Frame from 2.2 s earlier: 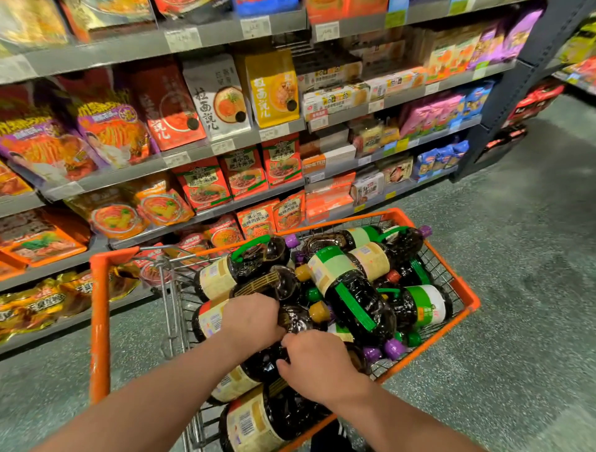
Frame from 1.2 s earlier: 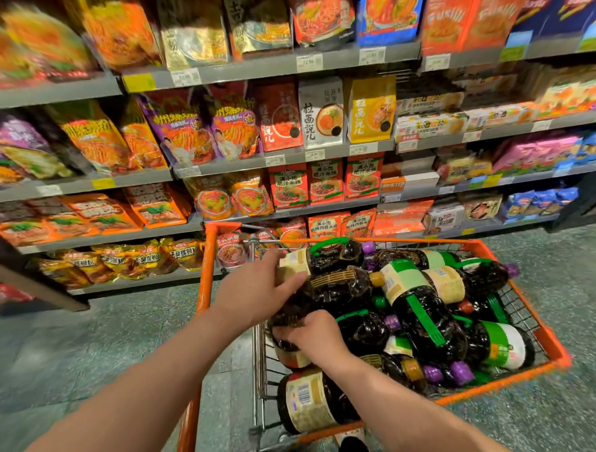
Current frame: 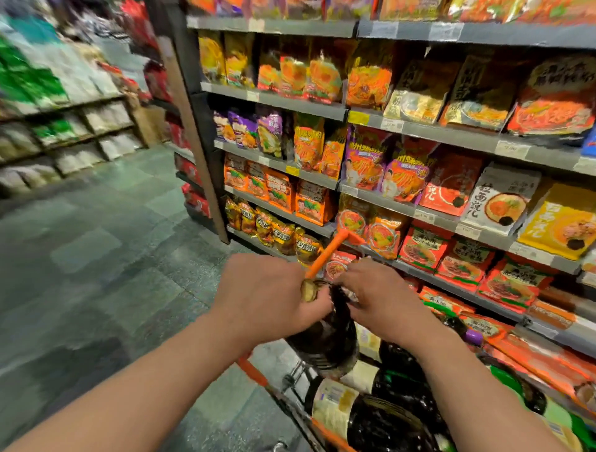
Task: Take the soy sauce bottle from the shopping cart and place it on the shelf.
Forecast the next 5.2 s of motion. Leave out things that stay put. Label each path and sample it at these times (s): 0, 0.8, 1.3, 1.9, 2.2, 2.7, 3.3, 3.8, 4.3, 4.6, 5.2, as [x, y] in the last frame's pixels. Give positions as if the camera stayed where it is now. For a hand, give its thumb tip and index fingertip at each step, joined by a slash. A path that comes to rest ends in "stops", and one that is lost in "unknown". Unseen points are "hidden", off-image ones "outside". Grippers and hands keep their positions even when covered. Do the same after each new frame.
right hand: [333, 290]/[330, 281] outside unknown

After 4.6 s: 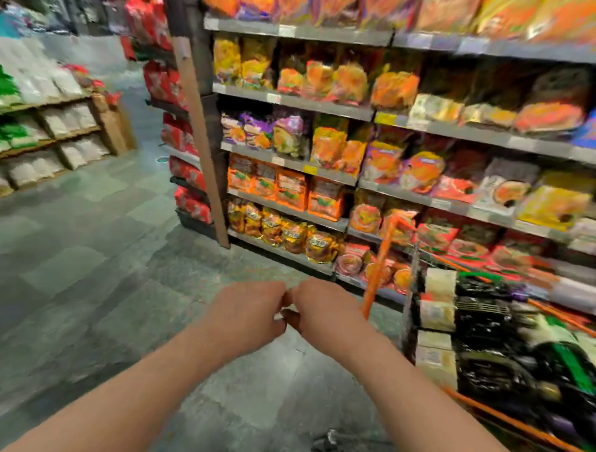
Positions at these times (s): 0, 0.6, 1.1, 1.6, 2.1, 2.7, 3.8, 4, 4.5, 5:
dark soy sauce bottle with gold cap: [470, 320] [470, 320] [470, 320] [462, 324] [458, 312] [461, 323] [434, 304] [427, 289] [345, 259] [159, 370]
left hand: [288, 308]/[284, 302] [415, 319]/[414, 313] [492, 308]/[487, 299] [496, 317]/[478, 302] [501, 308]/[479, 296] [531, 297]/[513, 289] [486, 261]/[460, 244] [461, 243]/[426, 235] [388, 187]/[342, 197] [152, 272]/[78, 315]
right hand: [281, 304]/[276, 298] [418, 307]/[423, 318] [508, 307]/[509, 314] [507, 317]/[522, 332] [491, 315]/[503, 321] [479, 312]/[494, 322] [479, 285]/[480, 291] [468, 265]/[465, 266] [381, 229]/[385, 228] [186, 315]/[193, 305]

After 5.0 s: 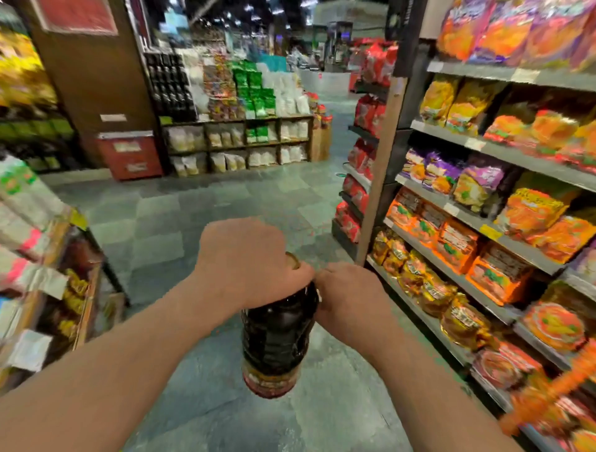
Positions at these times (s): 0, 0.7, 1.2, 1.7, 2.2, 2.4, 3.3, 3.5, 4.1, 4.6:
dark soy sauce bottle with gold cap: [277, 334] [152, 289] [37, 328] outside outside outside outside stops
left hand: [314, 259]/[262, 262] [153, 216]/[102, 238] [6, 260]/outside outside outside outside outside outside outside outside
right hand: [316, 305]/[324, 302] [171, 253]/[170, 251] [43, 290]/[42, 291] outside outside outside outside outside outside outside

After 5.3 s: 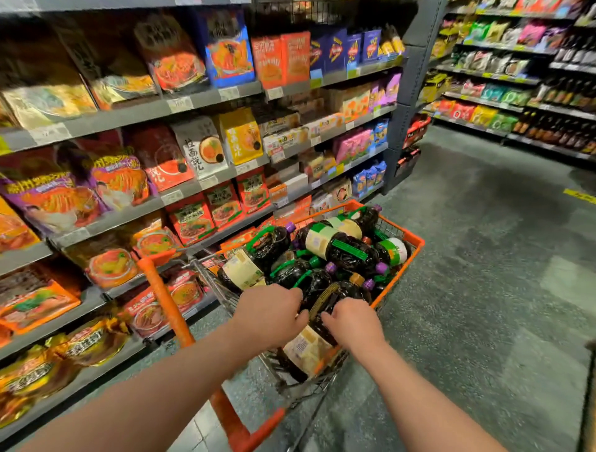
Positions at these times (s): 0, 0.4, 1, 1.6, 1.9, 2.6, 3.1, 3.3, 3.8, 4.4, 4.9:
dark soy sauce bottle with gold cap: [324, 326] [318, 328] [323, 330] [318, 317] [304, 330] [391, 410] hidden hidden hidden hidden hidden
left hand: [309, 302]/[291, 302] [293, 291]/[275, 291] [297, 286]/[282, 287] [353, 268]/[339, 254] [324, 311]/[310, 288] [482, 441]/[452, 381] unknown
right hand: [321, 307]/[339, 323] [316, 282]/[334, 305] [325, 296]/[333, 309] [326, 317]/[340, 331] [315, 337]/[327, 341] [458, 433]/[472, 447] unknown

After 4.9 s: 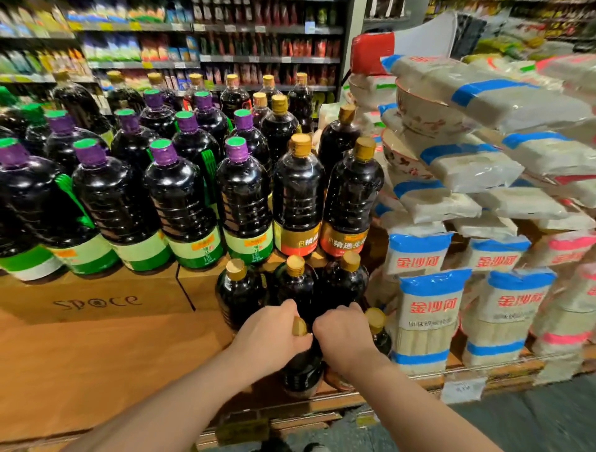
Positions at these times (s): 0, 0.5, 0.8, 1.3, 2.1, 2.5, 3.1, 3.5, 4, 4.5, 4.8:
dark soy sauce bottle with gold cap: [301, 359] [312, 363] [295, 374] stops
left hand: [312, 330]/[296, 317] [322, 337]/[303, 307] [266, 352]/[264, 352] outside unknown
right hand: [330, 329]/[327, 340] [320, 317]/[319, 318] [260, 348]/[282, 347] outside unknown

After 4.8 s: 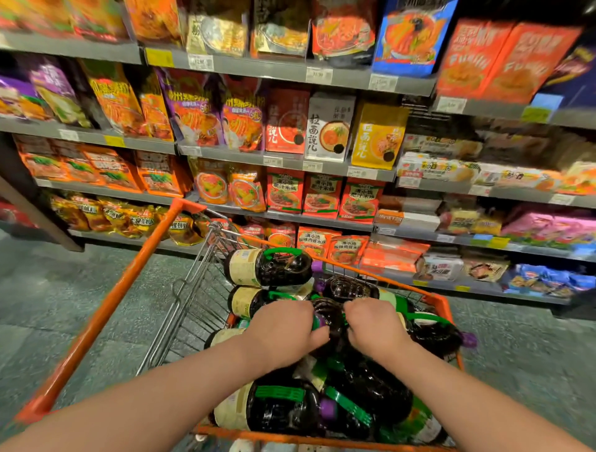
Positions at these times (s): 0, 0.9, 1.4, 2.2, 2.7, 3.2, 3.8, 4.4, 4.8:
soy sauce bottle with green label and purple cap: [331, 326] outside hidden hidden hidden hidden hidden hidden hidden

